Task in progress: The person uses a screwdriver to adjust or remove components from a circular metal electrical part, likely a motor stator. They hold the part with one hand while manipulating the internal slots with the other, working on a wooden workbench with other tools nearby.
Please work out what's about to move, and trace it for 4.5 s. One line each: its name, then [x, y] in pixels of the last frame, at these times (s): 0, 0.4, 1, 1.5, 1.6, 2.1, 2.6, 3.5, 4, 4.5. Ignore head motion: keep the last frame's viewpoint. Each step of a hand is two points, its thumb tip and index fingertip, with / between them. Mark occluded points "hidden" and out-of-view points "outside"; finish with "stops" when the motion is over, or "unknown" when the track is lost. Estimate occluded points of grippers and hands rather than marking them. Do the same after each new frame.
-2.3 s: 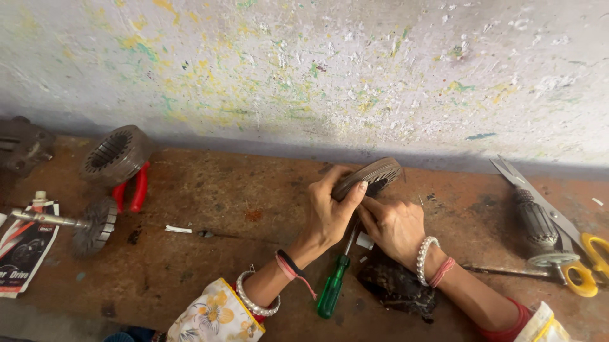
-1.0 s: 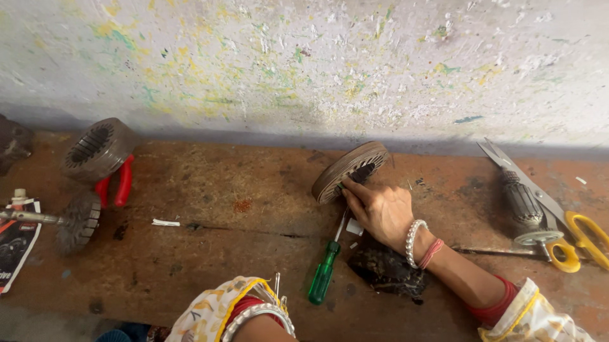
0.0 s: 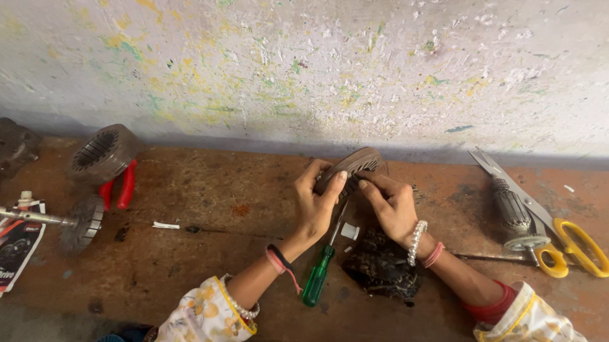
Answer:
left hand: [342, 174]/[339, 178] [352, 157]/[340, 163] [336, 162]/[335, 174] [328, 163]/[328, 179] [328, 160]/[327, 179] [325, 160]/[327, 182] [326, 159]/[325, 182] [331, 162]/[329, 180] [329, 160]/[322, 181] [328, 157]/[323, 180]
right hand: [363, 184]/[359, 172] [352, 195]/[350, 180] [344, 194]/[340, 180] [342, 196]/[338, 184] [342, 197]/[339, 182] [342, 196]/[339, 183] [341, 195]/[337, 183] [343, 198]/[341, 186] [343, 201]/[339, 184] [341, 197]/[336, 183]

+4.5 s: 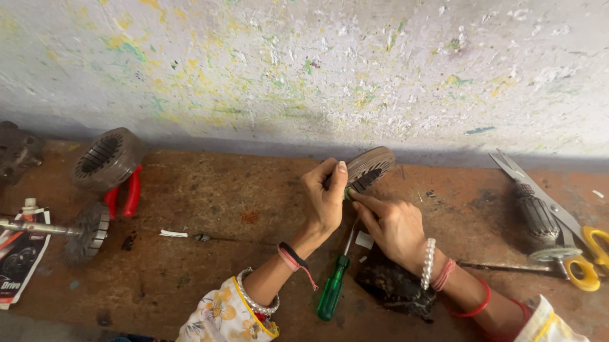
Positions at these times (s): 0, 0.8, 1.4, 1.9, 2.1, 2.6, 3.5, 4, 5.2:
small green sandpaper piece: [349, 193] [348, 192] [349, 193] [350, 195] [351, 195] [346, 190] [359, 192] [362, 200] hidden
right hand: [354, 203]/[349, 188] [355, 203]/[352, 189] [354, 204]/[351, 190] [356, 204]/[354, 192] [354, 204]/[351, 191] [355, 203]/[351, 188] [373, 204]/[368, 191] [376, 206]/[365, 185] [364, 208]/[355, 187]

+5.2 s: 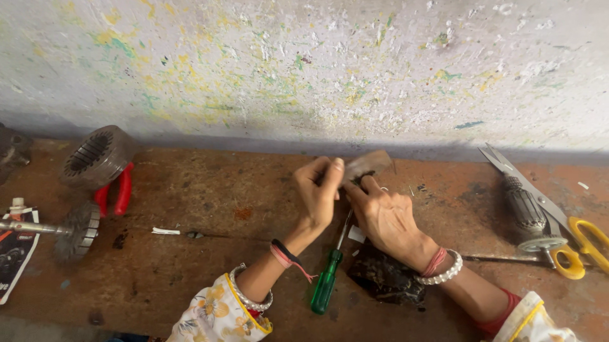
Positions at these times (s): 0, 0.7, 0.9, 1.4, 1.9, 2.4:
small green sandpaper piece: hidden [343, 177] [346, 183] [344, 178] [345, 192] hidden

